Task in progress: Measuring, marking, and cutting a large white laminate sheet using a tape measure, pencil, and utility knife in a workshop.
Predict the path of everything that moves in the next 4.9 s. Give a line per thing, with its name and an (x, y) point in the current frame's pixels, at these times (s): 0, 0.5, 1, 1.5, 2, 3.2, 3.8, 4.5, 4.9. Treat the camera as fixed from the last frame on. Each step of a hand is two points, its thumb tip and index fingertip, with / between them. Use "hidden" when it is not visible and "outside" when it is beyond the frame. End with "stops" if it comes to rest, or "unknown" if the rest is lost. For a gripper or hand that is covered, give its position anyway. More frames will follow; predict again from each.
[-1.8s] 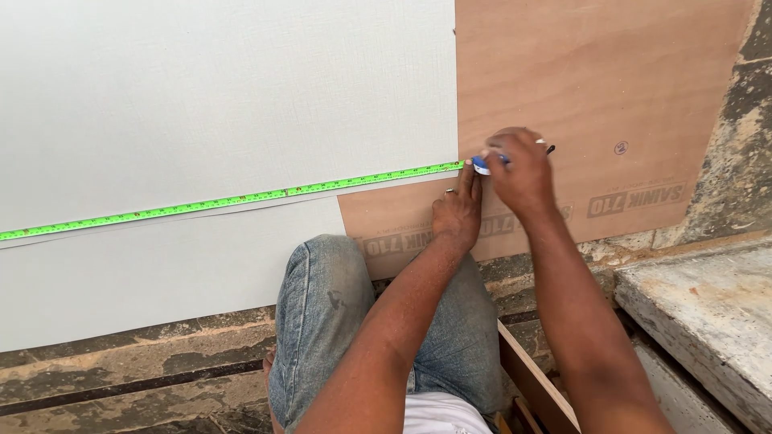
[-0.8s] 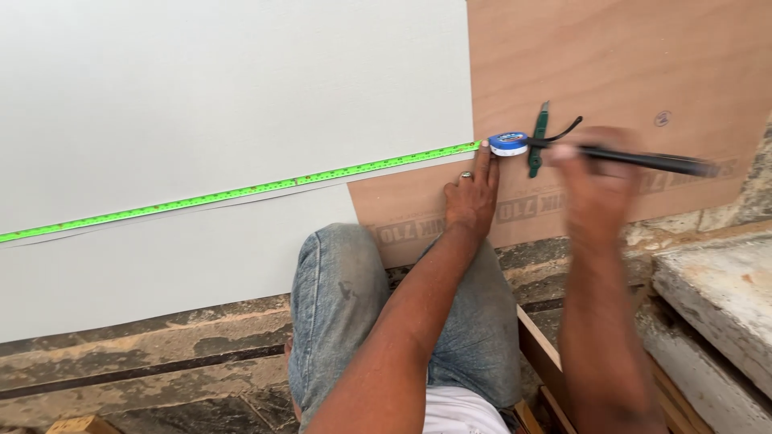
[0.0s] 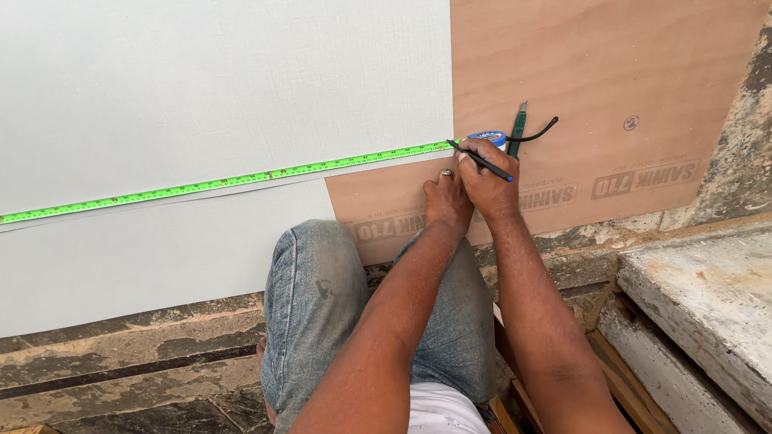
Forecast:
blue and white tape measure with green blade: (487, 139) (489, 139) (491, 137) (484, 138) (469, 150) outside outside outside outside
black pen: (481, 160) (480, 159) (480, 156) (491, 156) (466, 146) outside outside outside outside
left hand: (459, 210)/(461, 184) (459, 213)/(460, 188) (459, 213)/(461, 187) (457, 203)/(473, 149) (450, 197)/(455, 169) outside outside outside outside
right hand: (466, 154)/(464, 143) (465, 154)/(463, 144) (467, 153)/(464, 142) (480, 150)/(478, 134) (467, 153)/(459, 145) outside outside outside outside

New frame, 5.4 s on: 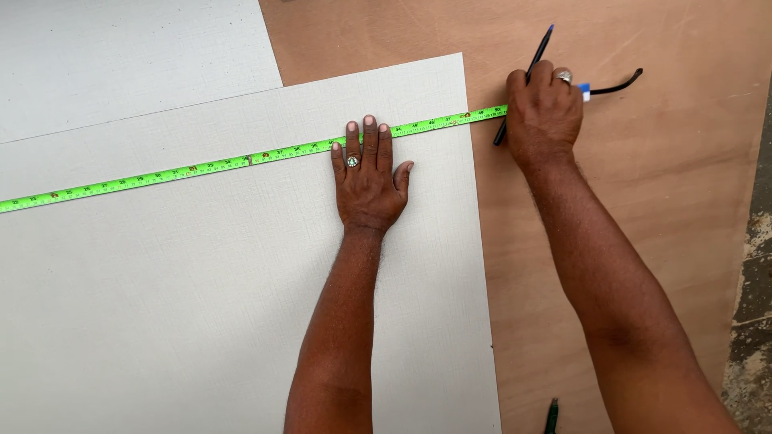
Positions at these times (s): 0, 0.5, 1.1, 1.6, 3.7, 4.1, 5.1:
blue and white tape measure with green blade: (579, 93) (550, 100) (543, 97) (545, 100) hidden (609, 87) (594, 98)
black pen: (523, 84) (520, 108) (512, 117) (494, 125) hidden (598, 105) (581, 116)
left hand: (409, 164)/(382, 128) (407, 162)/(380, 125) (403, 161)/(376, 124) (404, 161)/(376, 123) (411, 164)/(379, 123) (410, 167)/(375, 128) (410, 168)/(394, 161)
right hand: (530, 101)/(531, 93) (498, 92)/(489, 83) (479, 116)/(475, 109) (486, 103)/(482, 95) unknown

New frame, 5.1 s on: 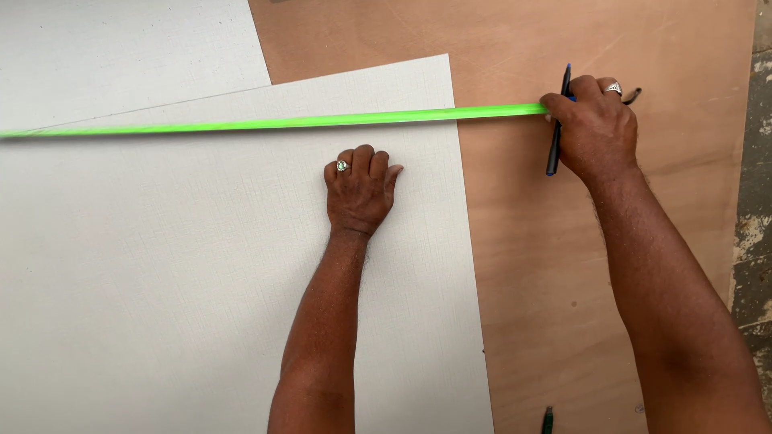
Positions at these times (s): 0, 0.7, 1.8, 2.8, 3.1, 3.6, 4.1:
blue and white tape measure with green blade: (572, 102) (606, 387) stops
black pen: (560, 119) (639, 427) outside stops
green utility knife: (548, 421) (548, 421) outside outside outside outside outside
long plywood strip: hidden hidden outside outside outside (522, 410) (446, 325)
left hand: (397, 169)/(381, 161) (397, 275)/(389, 248) outside outside unknown
right hand: (560, 113)/(552, 109) (634, 413)/(643, 398) outside outside outside outside outside

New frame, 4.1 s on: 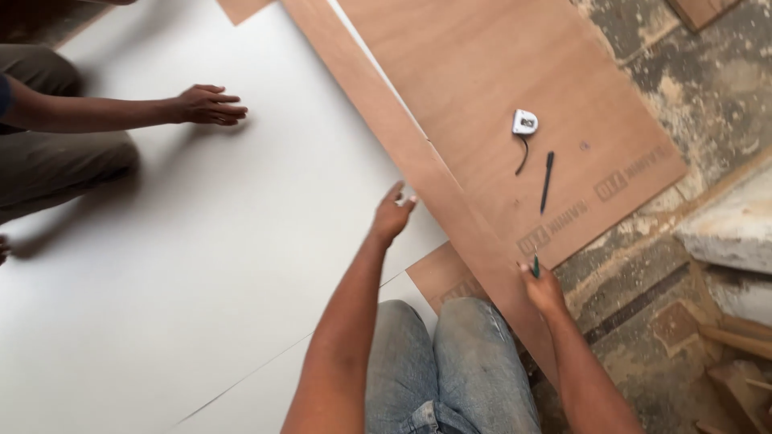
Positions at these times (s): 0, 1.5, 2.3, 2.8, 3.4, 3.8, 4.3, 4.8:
green utility knife: (536, 266) (499, 260) (497, 261) (497, 262) (502, 255) (504, 247) (502, 242) (503, 232)
long plywood strip: (416, 163) (390, 162) (388, 164) (387, 165) (389, 162) (391, 159) (391, 161) (377, 154)
left hand: (415, 202)/(400, 187) (410, 182)/(392, 163) (407, 184)/(391, 165) (407, 185)/(390, 166) (406, 186)/(390, 167) (408, 184)/(391, 166) (409, 185)/(391, 166) (398, 168)/(388, 153)
right hand: (524, 270)/(529, 268) (485, 288)/(508, 256) (484, 290)/(507, 256) (483, 292)/(504, 257) (490, 273)/(508, 257) (496, 266)/(509, 260) (498, 264)/(506, 254) (498, 250)/(502, 239)

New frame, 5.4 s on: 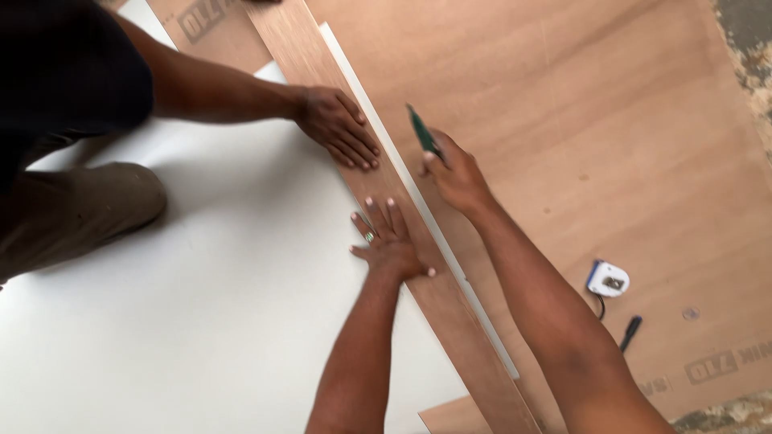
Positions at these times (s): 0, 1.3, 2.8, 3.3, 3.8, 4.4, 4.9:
green utility knife: (423, 135) (340, 51) (488, 330) (533, 392) (362, 61) (351, 78) (481, 319)
long plywood strip: (386, 205) (390, 208) (403, 244) (406, 230) (394, 213) stops
left hand: (437, 272)/(389, 199) (434, 265)/(392, 202) (433, 259)/(382, 186) (440, 256)/(388, 182) (440, 270)/(392, 200) (431, 264)/(390, 200) (430, 261)/(380, 187)
right hand: (428, 155)/(425, 133) (353, 51)/(335, 23) (496, 343)/(488, 313) (545, 405)/(536, 370) (376, 76)/(361, 43) (366, 84)/(350, 52) (492, 335)/(479, 302)

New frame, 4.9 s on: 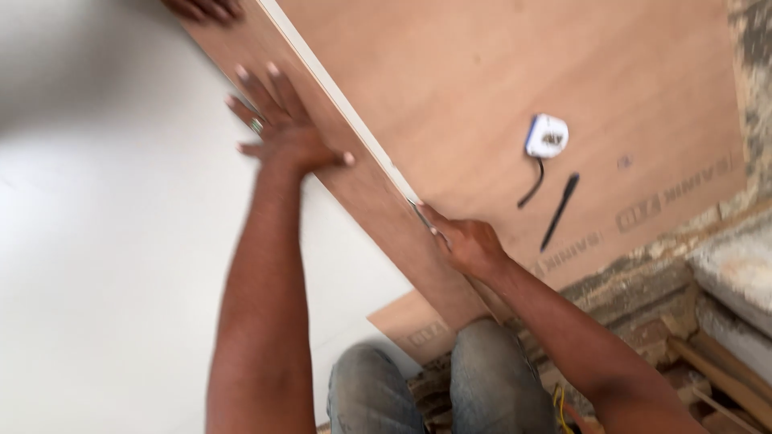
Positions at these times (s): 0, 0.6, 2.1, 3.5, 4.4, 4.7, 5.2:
green utility knife: (426, 221) (476, 296) (567, 216) stops
long plywood strip: (314, 127) (339, 126) (520, 138) stops
left hand: (356, 163)/(272, 72) (337, 193)/(299, 166) (337, 192)/(310, 164) (256, 215)/(224, 199) stops
right hand: (438, 235)/(420, 201) (470, 307)/(483, 286) (438, 266)/(459, 249) (386, 195)/(405, 191) (321, 106)/(338, 109) (251, 17)/(272, 17) outside

